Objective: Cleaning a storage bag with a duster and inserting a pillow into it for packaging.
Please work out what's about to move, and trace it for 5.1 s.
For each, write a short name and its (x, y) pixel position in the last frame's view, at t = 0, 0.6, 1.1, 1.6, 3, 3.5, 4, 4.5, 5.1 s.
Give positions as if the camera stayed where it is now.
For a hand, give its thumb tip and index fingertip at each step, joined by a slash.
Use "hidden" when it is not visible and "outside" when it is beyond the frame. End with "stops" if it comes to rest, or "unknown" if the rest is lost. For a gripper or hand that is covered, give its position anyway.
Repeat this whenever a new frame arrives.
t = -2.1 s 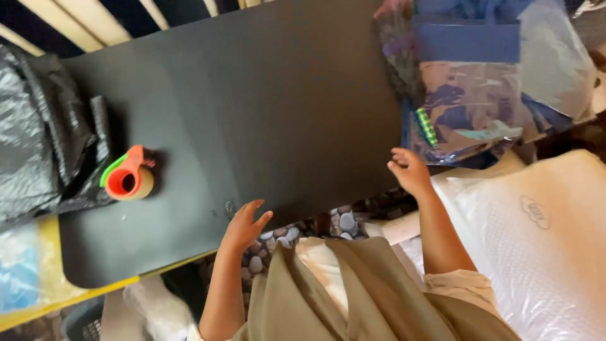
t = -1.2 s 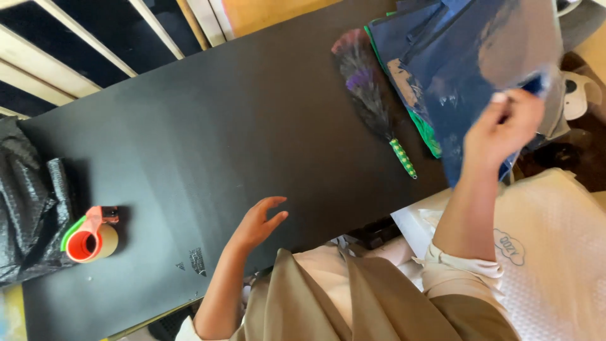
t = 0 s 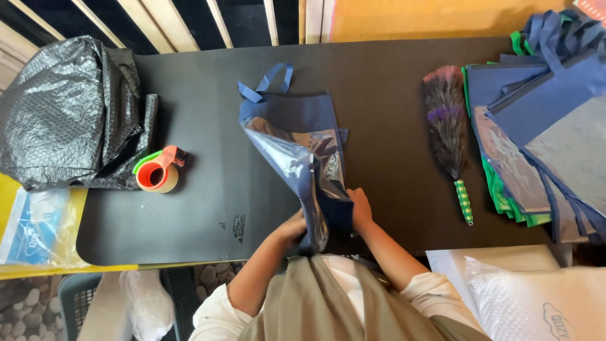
blue storage bag with clear window: (298, 156) (309, 166) (303, 162) stops
feather duster with green handle: (450, 140) (450, 140) (450, 140) (421, 119) (272, 200) (295, 206) (309, 184) (321, 152) (343, 191)
left hand: (322, 218)/(312, 201) (230, 205)/(202, 187) (243, 206)/(215, 190) (226, 207)/(202, 201) (219, 210)/(199, 204) (221, 216)/(200, 202) (224, 211)/(201, 203) stops
right hand: (347, 188)/(348, 194) (412, 196)/(431, 184) (416, 183)/(426, 172) (422, 174)/(424, 171) (330, 183)/(322, 183) (357, 189)/(349, 191) (377, 189)/(368, 185) (385, 179)/(378, 175) (409, 195)/(400, 194)

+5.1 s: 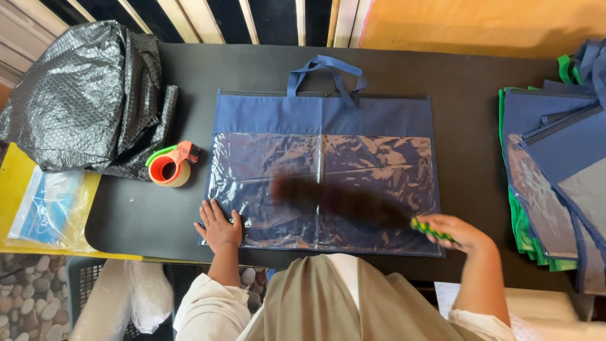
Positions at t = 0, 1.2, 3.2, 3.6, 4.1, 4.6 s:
blue storage bag with clear window: (321, 170) (321, 170) (337, 144) (308, 161) (315, 157) (314, 152)
feather duster with green handle: (360, 207) (371, 220) (493, 175) stops
left hand: (234, 212)/(212, 201) (232, 211)/(210, 200) (75, 147)/(92, 107) (238, 185)/(218, 120) (270, 230)/(260, 195) (268, 223)/(249, 192)
right hand: (429, 220)/(419, 217) (441, 234)/(428, 231) (593, 162)/outside (387, 193)/(444, 127) (375, 224)/(379, 198) (459, 217)/(490, 208)

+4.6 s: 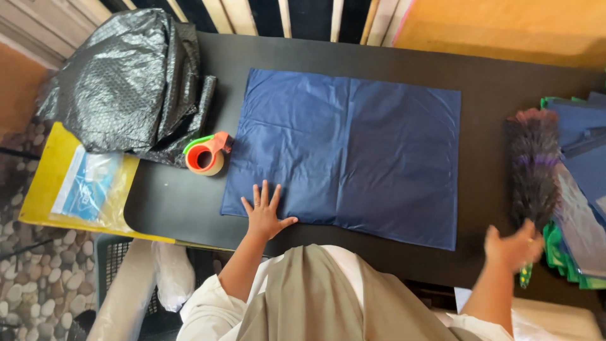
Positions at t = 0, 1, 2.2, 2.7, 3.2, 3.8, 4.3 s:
feather duster with green handle: (532, 189) (322, 164) (323, 121) (373, 166) (339, 185) (351, 170) (383, 217)
orange tape dispenser: (206, 154) (201, 168) (190, 180) stops
left hand: (296, 219)/(279, 187) (212, 190)/(205, 187) (256, 211)/(242, 188) (255, 209)/(240, 187) (284, 213)/(265, 187) stops
right hand: (488, 229)/(522, 222) (382, 193)/(382, 183) (357, 173)/(359, 170) (412, 216)/(412, 214) (397, 214)/(397, 213) (408, 198)/(407, 198) (442, 230)/(442, 231)

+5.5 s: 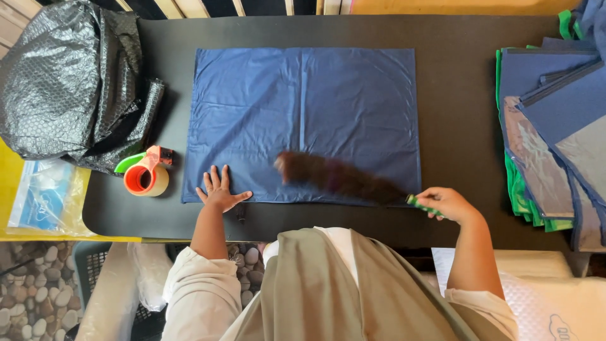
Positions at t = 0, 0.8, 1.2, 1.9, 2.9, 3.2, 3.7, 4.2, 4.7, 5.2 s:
blue storage bag with clear window: (302, 125) (304, 127) (275, 129) (292, 112) (320, 121) (318, 125) (319, 119) (319, 124) (318, 124) (317, 119)
feather duster with green handle: (358, 183) (490, 150) stops
left hand: (252, 194)/(225, 166) (252, 192)/(227, 166) (280, 173)/(278, 160) (237, 113)/(236, 121) (205, 185)/(207, 183) (269, 196)/(267, 180) (296, 197)/(288, 169) (297, 197)/(287, 166) (297, 196)/(286, 166) (412, 213)/(412, 202)
right hand: (420, 199)/(420, 197) (397, 182)/(414, 175) (267, 181)/(269, 158) (350, 103)/(349, 92) (350, 195)/(368, 169) (348, 219)/(343, 215) (334, 201)/(338, 199) (324, 200)/(330, 200) (435, 197)/(441, 198) (426, 201)/(430, 203)

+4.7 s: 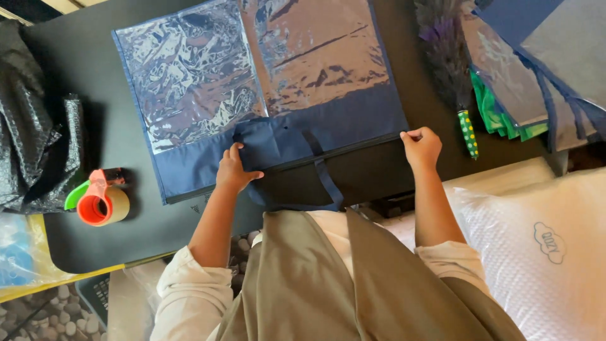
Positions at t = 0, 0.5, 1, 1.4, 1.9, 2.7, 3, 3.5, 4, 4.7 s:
blue storage bag with clear window: (260, 93) (258, 87) (262, 85) (258, 91) (263, 95) (242, 108) (238, 106) (244, 102) stops
white plastic-wrapped pillow with logo: (542, 260) (542, 260) (542, 260) (542, 260) (542, 260) (542, 260) (542, 260) (542, 260) (542, 260) (599, 333)
left hand: (262, 176)/(240, 148) (382, 160)/(381, 148) (390, 147)/(390, 143) (370, 148)/(370, 147) (282, 178)/(281, 180) (140, 218)/(138, 220) (180, 209)/(169, 192) (182, 195)/(178, 174) (192, 198)/(187, 178) (469, 213)/(472, 189)
right hand: (403, 135)/(409, 136) (395, 143)/(400, 144) (399, 139)/(397, 144) (398, 140)/(397, 138) (397, 142)/(394, 141) (377, 157)/(387, 144) (319, 175)/(320, 153) (301, 166)/(298, 145) (310, 202)/(315, 181) outside

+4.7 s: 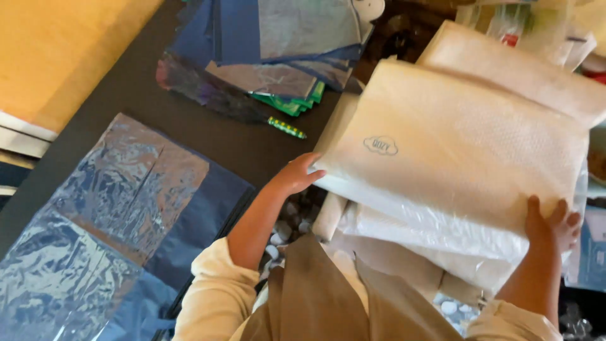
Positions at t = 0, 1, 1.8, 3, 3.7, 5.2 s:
feather duster with green handle: (227, 100) (227, 100) (227, 100) (44, 220) outside (86, 246)
white plastic-wrapped pillow with logo: (459, 161) (341, 168) (110, 268) (92, 278) stops
left hand: (323, 171)/(317, 153) (215, 227)/(205, 222) outside outside outside outside
right hand: (536, 196)/(566, 198) (456, 166)/(460, 169) (197, 198)/(204, 174) (148, 223)/(135, 218) (122, 277)/(116, 276) (164, 211)/(151, 209)

